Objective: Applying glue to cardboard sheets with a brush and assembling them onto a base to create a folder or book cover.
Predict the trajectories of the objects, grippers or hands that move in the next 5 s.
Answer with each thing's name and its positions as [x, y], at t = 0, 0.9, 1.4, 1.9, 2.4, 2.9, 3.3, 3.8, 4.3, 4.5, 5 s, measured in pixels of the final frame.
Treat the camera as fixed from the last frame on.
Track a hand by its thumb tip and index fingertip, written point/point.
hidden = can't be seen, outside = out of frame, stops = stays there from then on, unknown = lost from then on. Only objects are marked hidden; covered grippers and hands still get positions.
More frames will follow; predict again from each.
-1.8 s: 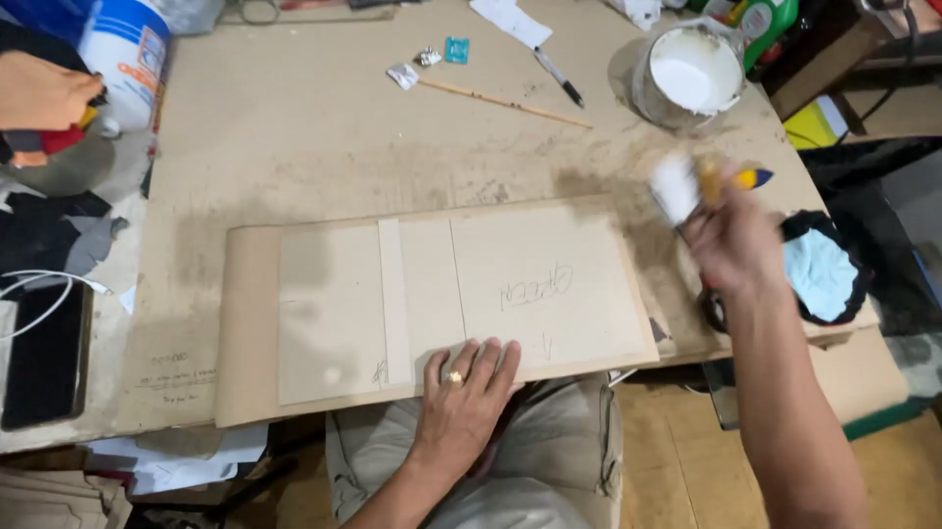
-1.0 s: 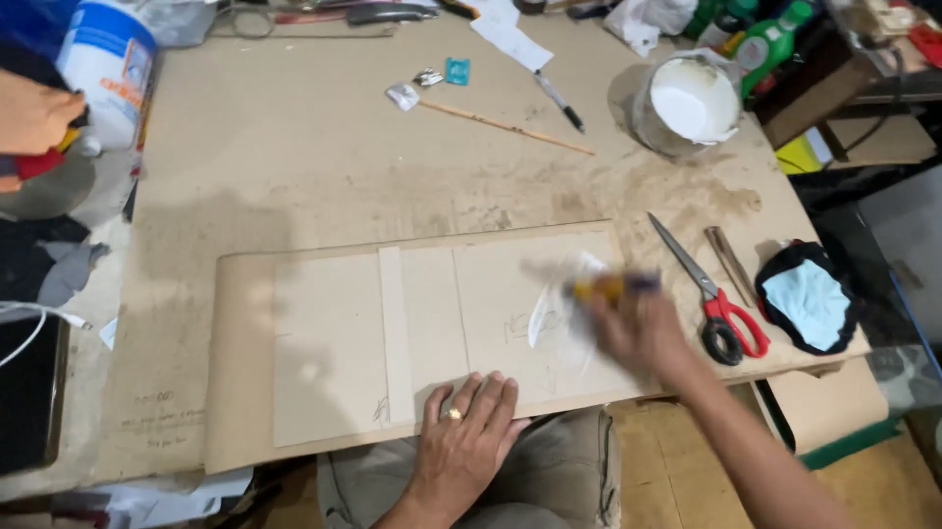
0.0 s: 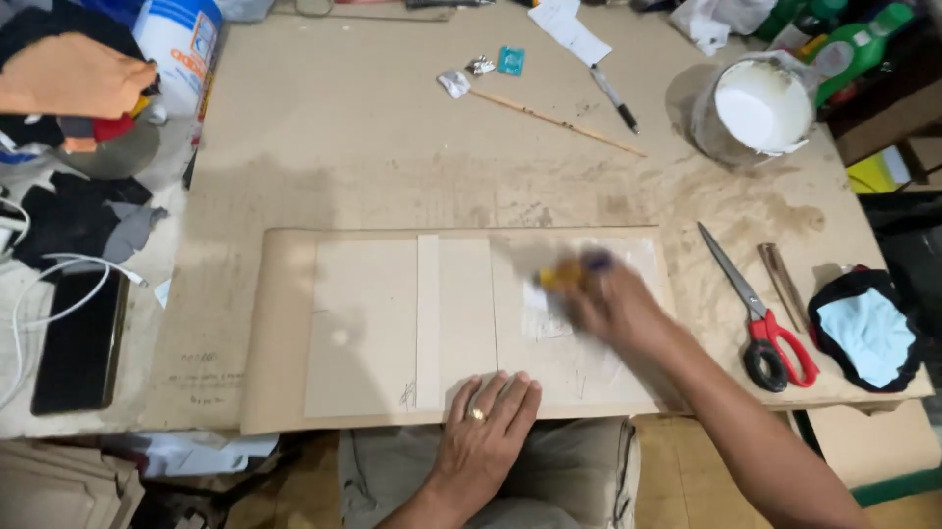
yellow and blue glue brush: [564, 275] [550, 349] [517, 315] [608, 341] [525, 246] [542, 338] [545, 359] [531, 306] [580, 288] [602, 435] [559, 410]
left hand: [517, 415]/[536, 391] [523, 402]/[532, 392] [526, 402]/[533, 393] [522, 402]/[534, 394] [518, 397]/[533, 394] [508, 446]/[524, 405] [480, 275]/[498, 276] stops
right hand: [564, 280]/[560, 304] [548, 350]/[538, 339] [513, 316]/[506, 303] [603, 345]/[594, 331] [527, 260]/[514, 262] [531, 350]/[525, 335] [536, 368]/[526, 355] [527, 329]/[520, 318] [565, 302]/[559, 298] [580, 425]/[578, 431] [548, 398]/[545, 399]

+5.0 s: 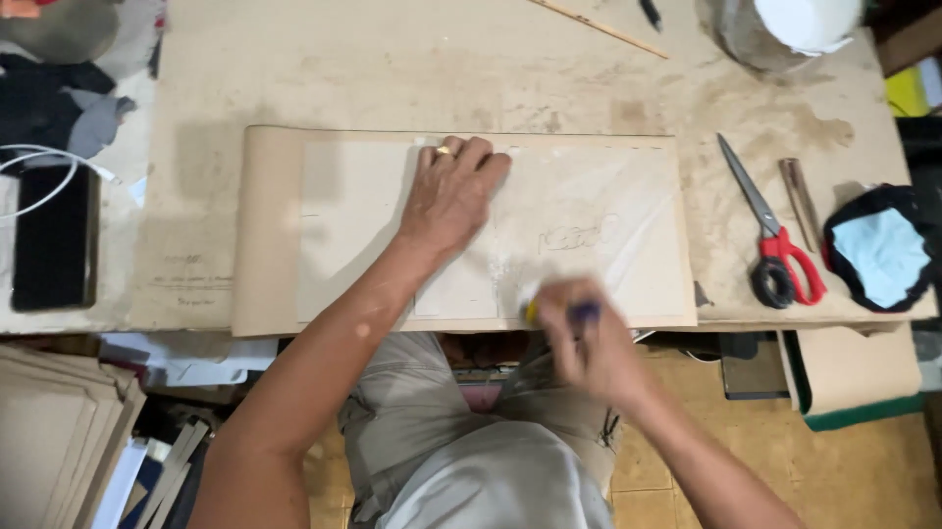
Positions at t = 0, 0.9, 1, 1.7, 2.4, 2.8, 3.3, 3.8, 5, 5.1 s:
yellow and blue glue brush: [556, 312] [646, 322] [717, 259] [751, 236] [800, 296] [622, 334] [668, 297] [697, 207] [604, 200] [564, 227]
left hand: [477, 179]/[500, 175] [534, 237]/[503, 172] [536, 243]/[504, 170] [544, 256]/[505, 177] [547, 256]/[507, 166] [544, 254]/[512, 153] [525, 259]/[505, 176] [527, 255]/[502, 175] [541, 352]/[526, 296] [542, 353]/[527, 298]
right hand: [545, 299]/[542, 302] [628, 312]/[616, 306] [678, 255]/[663, 255] [716, 247]/[713, 242] [741, 306]/[724, 293] [596, 337]/[604, 328] [651, 307]/[645, 290] [684, 229]/[671, 210] [606, 214]/[585, 199] [564, 241]/[549, 236]

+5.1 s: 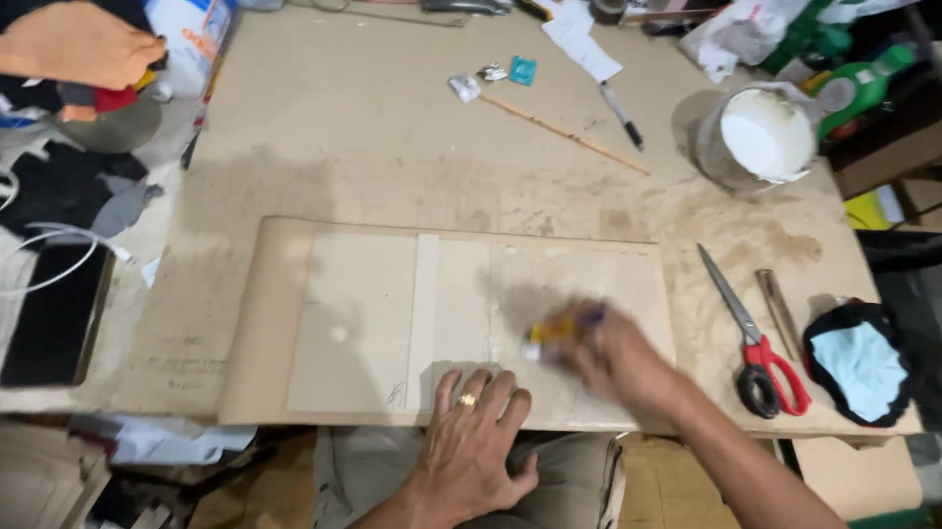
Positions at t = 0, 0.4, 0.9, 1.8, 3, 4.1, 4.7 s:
yellow and blue glue brush: [559, 328] [532, 327] [534, 295] [579, 379] [876, 298] [850, 112] [599, 252]
narrow cardboard strip: [422, 320] [422, 320] [422, 320] [422, 320] [422, 320] [413, 325] [382, 344]
left hand: [535, 454]/[522, 394] [533, 455]/[521, 396] [529, 460]/[520, 395] [495, 292]/[504, 288] [446, 410]/[404, 376] [405, 412]/[377, 385] [345, 422]/[356, 424]
right hand: [560, 341]/[545, 335] [529, 327]/[515, 326] [523, 310]/[522, 298] [565, 405]/[554, 385] [851, 285]/[866, 277] [825, 110]/[854, 127] [567, 272]/[574, 247]

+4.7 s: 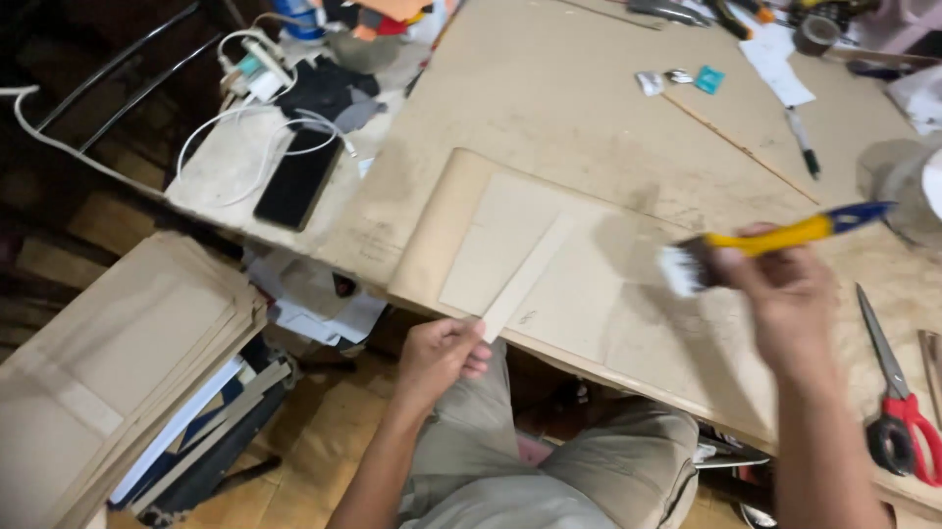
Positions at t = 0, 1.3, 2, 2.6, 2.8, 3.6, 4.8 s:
yellow and blue glue brush: [765, 242] [756, 227] [682, 253] [564, 164] [506, 224] outside [924, 283]
narrow cardboard strip: [527, 276] [469, 268] [470, 270] [488, 242] [479, 258] [488, 246] [386, 217]
left hand: [484, 326]/[487, 334] [396, 294]/[403, 286] [486, 235]/[477, 229] [474, 319]/[460, 297] [476, 318]/[461, 303] [467, 301]/[456, 293] [524, 377]/[534, 332]
right hand: [726, 253]/[739, 234] [718, 230]/[729, 221] [632, 272]/[647, 249] [541, 189]/[544, 170] [503, 238]/[492, 227] outside [882, 278]/[890, 282]

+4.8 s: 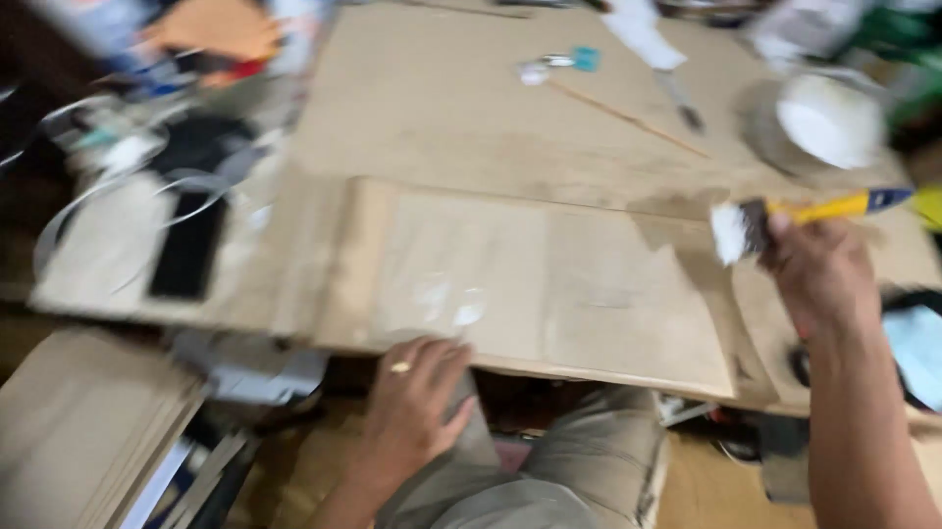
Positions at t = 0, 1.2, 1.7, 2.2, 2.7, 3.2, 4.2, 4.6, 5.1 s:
yellow and blue glue brush: [807, 215] [395, 156] [459, 162] [483, 228] [504, 187] [545, 203] [497, 167] [553, 176] [396, 180]
left hand: [471, 396]/[468, 350] [439, 348]/[447, 350] [432, 340]/[444, 349] [444, 343]/[453, 347] [440, 345]/[459, 349] [444, 346]/[466, 345] [447, 349]/[465, 349] [457, 348]/[464, 346] [428, 347]/[453, 342]
right hand: [772, 217]/[780, 219] [394, 182]/[395, 176] [452, 189]/[451, 180] [493, 231]/[487, 231] [504, 203]/[499, 186] [537, 225]/[531, 218] [495, 195]/[488, 196] [532, 196]/[532, 190] [394, 204]/[387, 193]

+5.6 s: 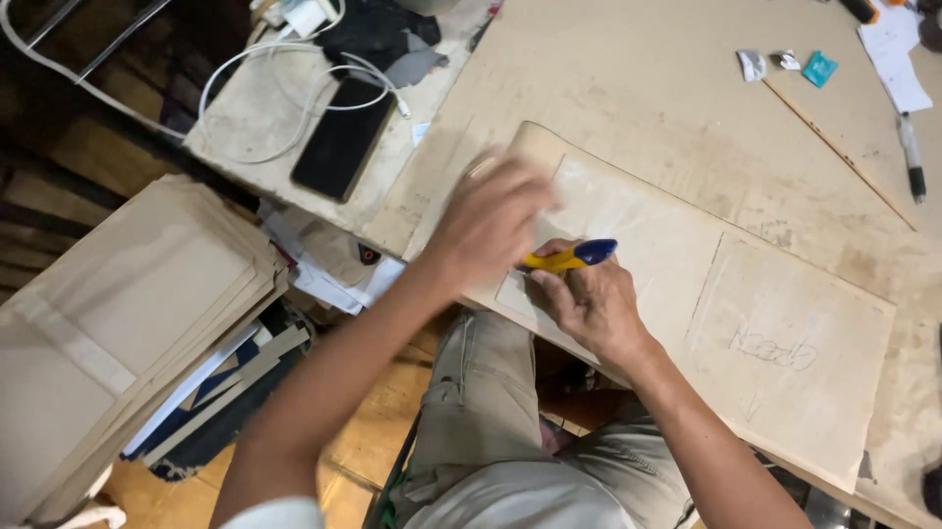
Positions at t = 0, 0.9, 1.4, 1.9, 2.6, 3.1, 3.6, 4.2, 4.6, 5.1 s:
yellow and blue glue brush: [562, 259] [612, 247] [621, 229] [537, 349] [514, 401] [628, 280] [512, 392] [678, 316] [617, 322] [643, 333]
left hand: [530, 213]/[550, 214] [590, 189]/[588, 196] [587, 195]/[586, 198] [557, 182]/[572, 202] [557, 196]/[578, 214] [570, 243]/[583, 201] [562, 240]/[580, 202] [571, 242]/[579, 211] [566, 248]/[579, 215] [567, 248]/[577, 214]
right hand: [535, 272]/[567, 294] [547, 268]/[558, 280] [599, 249]/[600, 236] [560, 361]/[531, 343] [514, 395]/[514, 364] [614, 305]/[608, 291] [554, 397]/[517, 367] [644, 336]/[649, 313] [610, 320]/[608, 307] [626, 334]/[613, 331]

